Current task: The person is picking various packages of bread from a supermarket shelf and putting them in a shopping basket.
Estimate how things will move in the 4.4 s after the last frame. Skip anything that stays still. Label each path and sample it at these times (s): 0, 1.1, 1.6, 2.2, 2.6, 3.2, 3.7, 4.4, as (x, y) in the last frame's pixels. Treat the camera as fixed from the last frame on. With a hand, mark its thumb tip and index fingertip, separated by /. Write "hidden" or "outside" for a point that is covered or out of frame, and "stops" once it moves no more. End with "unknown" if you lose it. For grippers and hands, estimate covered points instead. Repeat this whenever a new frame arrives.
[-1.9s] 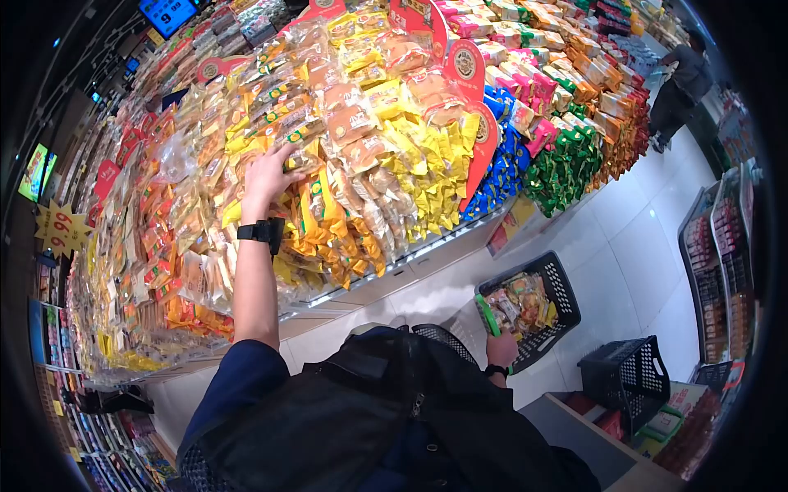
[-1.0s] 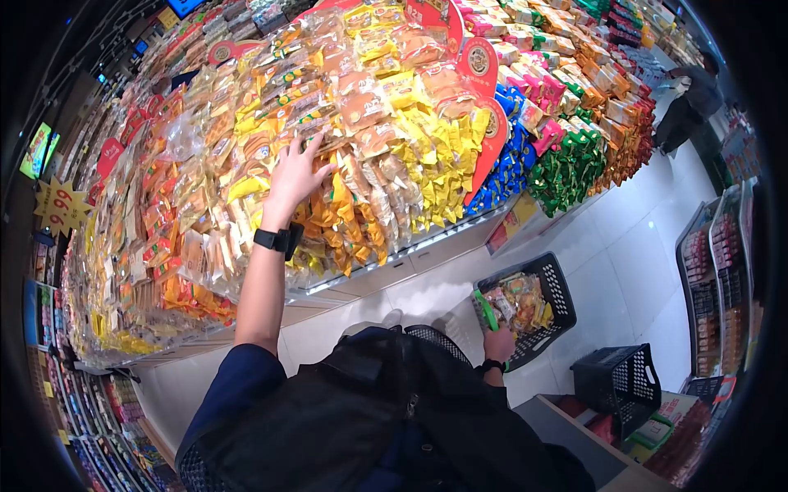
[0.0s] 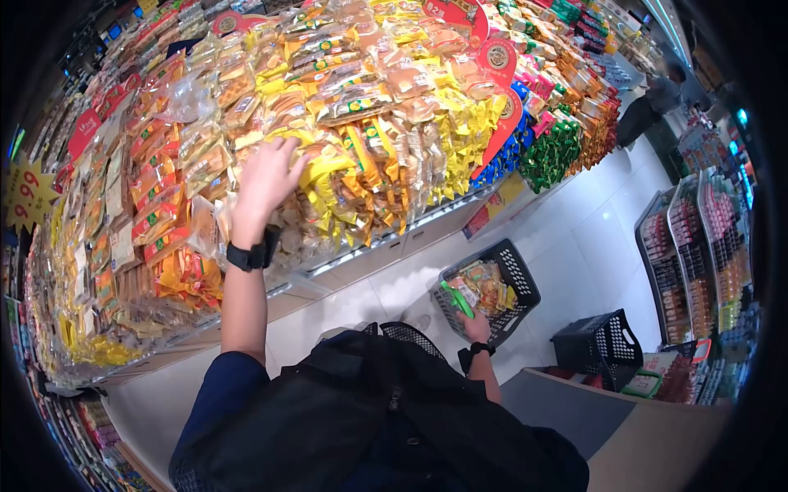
black shopping basket with green handle: (486, 292) (409, 360) (358, 380) (297, 381) (269, 392) (231, 431) (202, 447) (177, 434)
left hand: (304, 153)/(294, 143) (357, 384)/(359, 375) (309, 404)/(311, 395) (243, 406)/(245, 402) (217, 411)/(219, 409) (201, 435)/(203, 431) (179, 446)/(181, 442) (159, 446)/(160, 442)
right hand: (460, 309)/(468, 309) (359, 387)/(369, 388) (312, 407)/(319, 407) (246, 410)/(254, 414) (222, 419)/(227, 421) (205, 445)/(209, 443) (185, 455)/(190, 454) (162, 451)/(167, 452)

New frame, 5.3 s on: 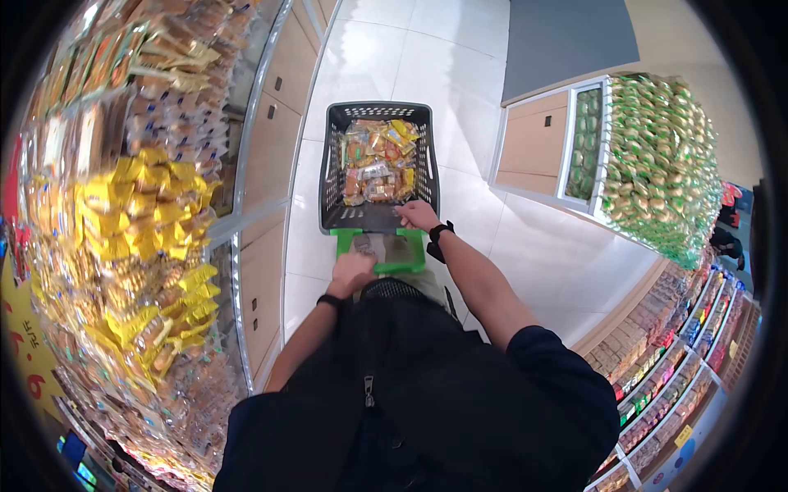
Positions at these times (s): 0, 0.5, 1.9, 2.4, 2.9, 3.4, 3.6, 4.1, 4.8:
black shopping basket with green handle: (379, 169) (375, 136) (418, 119) (395, 155) (368, 213) (351, 268) (354, 279) (334, 327) (339, 373)
yellow bread package with blue lettering: hidden (400, 134) (354, 146) (305, 278) (258, 358) (262, 412) (269, 409) (243, 430) (266, 459)
left hand: (375, 268)/(368, 265) (371, 239)/(367, 240) (319, 163)/(304, 149) (285, 289)/(280, 280) (242, 365)/(239, 355) (244, 413)/(242, 404) (247, 411)/(247, 402) (229, 427)/(229, 420) (255, 459)/(255, 453)
right hand: (394, 205)/(399, 214) (394, 140)/(392, 144) (389, 142)/(373, 130) (363, 223)/(366, 217) (360, 258)/(371, 241) (352, 301)/(363, 287) (350, 312)/(364, 300) (338, 352)/(348, 344) (323, 386)/(331, 374)

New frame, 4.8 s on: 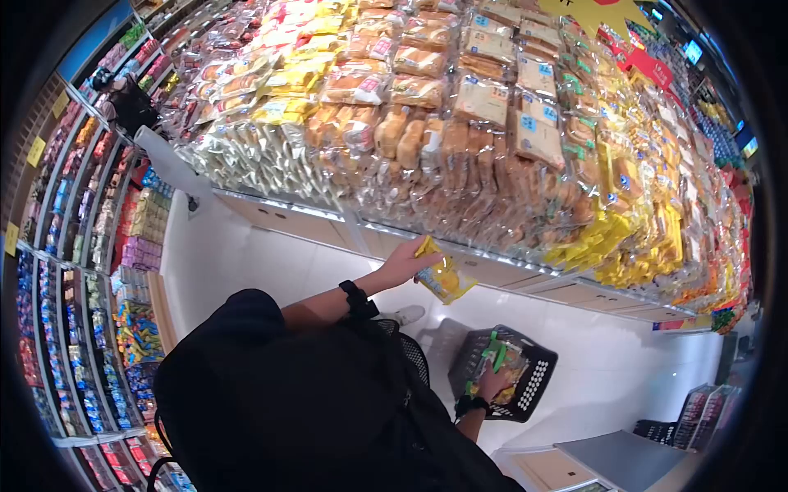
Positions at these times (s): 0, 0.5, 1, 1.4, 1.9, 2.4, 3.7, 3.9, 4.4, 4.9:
black shopping basket with green handle: (505, 373) (455, 351) (403, 327) (388, 323) (390, 330) (397, 330) (423, 355) (428, 357) (466, 354) (521, 341)
yellow bread package with blue lettering: (442, 273) (367, 218) (246, 126) (215, 45) (288, 17) (293, 19) (293, 47) (293, 47) hidden hidden
left hand: (439, 250)/(435, 250) (359, 189)/(363, 197) (246, 117)/(248, 111) (221, 39)/(216, 34) (287, 17)/(288, 14) (288, 46)/(311, 19) (367, 233)/(373, 230) (398, 323)/(402, 318) (406, 346)/(418, 342) (467, 352)/(470, 345)
right hand: (486, 357)/(493, 363) (434, 341)/(443, 351) (383, 322)/(390, 329) (369, 316)/(388, 326) (368, 314)/(376, 328) (375, 315)/(382, 326) (385, 329)/(399, 337) (382, 341)/(397, 347) (411, 350)/(418, 356) (463, 355)/(463, 360)

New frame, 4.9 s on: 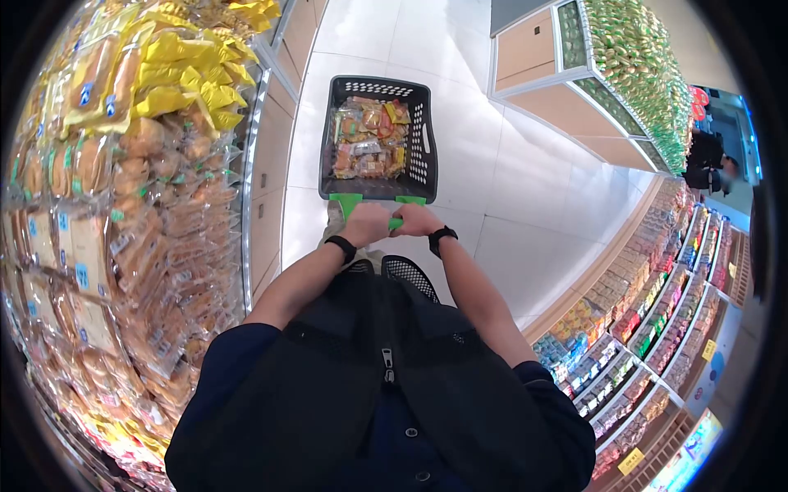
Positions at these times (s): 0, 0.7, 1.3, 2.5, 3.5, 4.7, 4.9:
black shopping basket with green handle: (378, 139) (402, 48) (424, 2) outside outside outside outside
left hand: (389, 226)/(380, 219) (404, 95)/(403, 91) (422, 19)/(419, 19) outside outside outside outside
right hand: (392, 231)/(397, 222) (412, 95)/(413, 92) (429, 23)/(430, 25) outside outside outside outside

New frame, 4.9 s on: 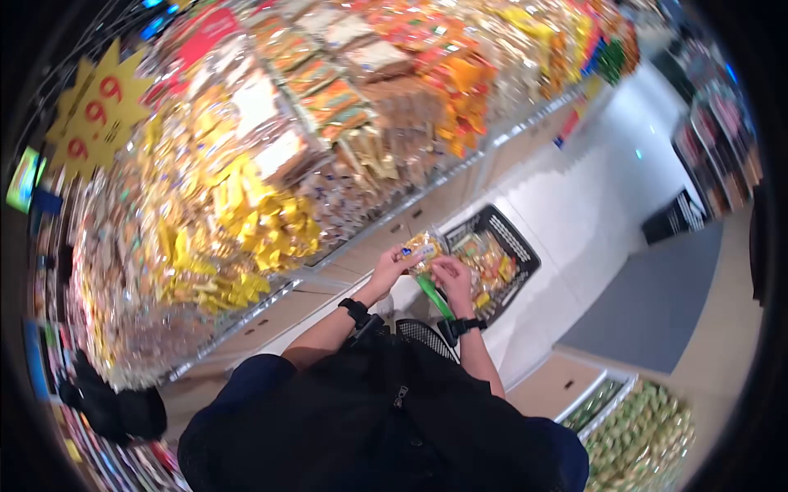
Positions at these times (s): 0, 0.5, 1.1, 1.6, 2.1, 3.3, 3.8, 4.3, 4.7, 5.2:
black shopping basket with green handle: (484, 264) (469, 268) (446, 275) (450, 273) (457, 270) (458, 268) (457, 270) (456, 275) (448, 280) (449, 281)
clear waffle packet with blue and white label: (422, 251) (375, 244) (233, 251) (194, 213) (190, 216) (195, 214) (195, 211) hidden hidden hidden
left hand: (417, 253)/(417, 244) (356, 243)/(361, 235) (202, 257)/(189, 235) (167, 214)/(155, 208) (184, 221)/(159, 213) (200, 231)/(190, 214) (198, 233)/(189, 213) (289, 271)/(298, 230) (379, 308)/(396, 291) (395, 309)/(391, 306)
right hand: (434, 264)/(433, 258) (425, 275)/(429, 271) (394, 283)/(412, 287) (395, 281)/(415, 288) (399, 279)/(417, 284) (400, 276)/(417, 282) (396, 280)/(413, 287) (386, 287)/(398, 302) (392, 295)/(390, 298) (427, 290)/(423, 296)

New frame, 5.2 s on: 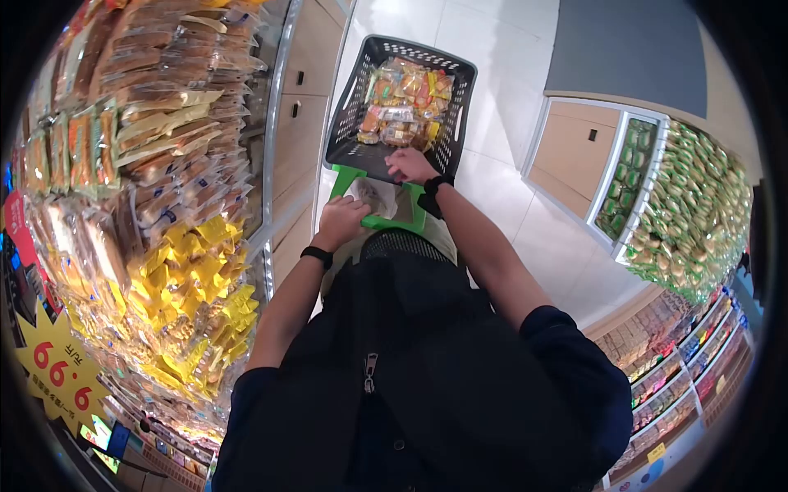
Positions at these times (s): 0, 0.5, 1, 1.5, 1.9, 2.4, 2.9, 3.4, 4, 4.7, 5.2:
black shopping basket with green handle: (403, 112) (396, 119) (399, 118) (401, 104) (413, 93) (421, 96) (421, 96) (418, 104) stops
clear waffle packet with blue and white label: (368, 138) (368, 138) (363, 131) (359, 116) (346, 121) (325, 159) (278, 219) (168, 355) (161, 342) (171, 347) (171, 353)
left hand: (368, 213)/(363, 213) (360, 182)/(351, 190) (353, 175)/(344, 184) (358, 174)/(350, 180) (354, 187)/(343, 157) (317, 207)/(290, 182) (262, 302)/(242, 294) (186, 413)/(184, 420) (179, 394)/(173, 401) (185, 391)/(170, 394) (183, 396)/(168, 401)
right hand: (386, 155)/(388, 161) (371, 136)/(369, 132) (362, 130)/(363, 122) (363, 109)/(361, 104) (380, 110)/(363, 115) (366, 159)/(345, 168) (346, 214)/(342, 193) (348, 216)/(344, 192) (350, 212)/(350, 188) (348, 219)/(342, 196) (346, 221)/(339, 198)

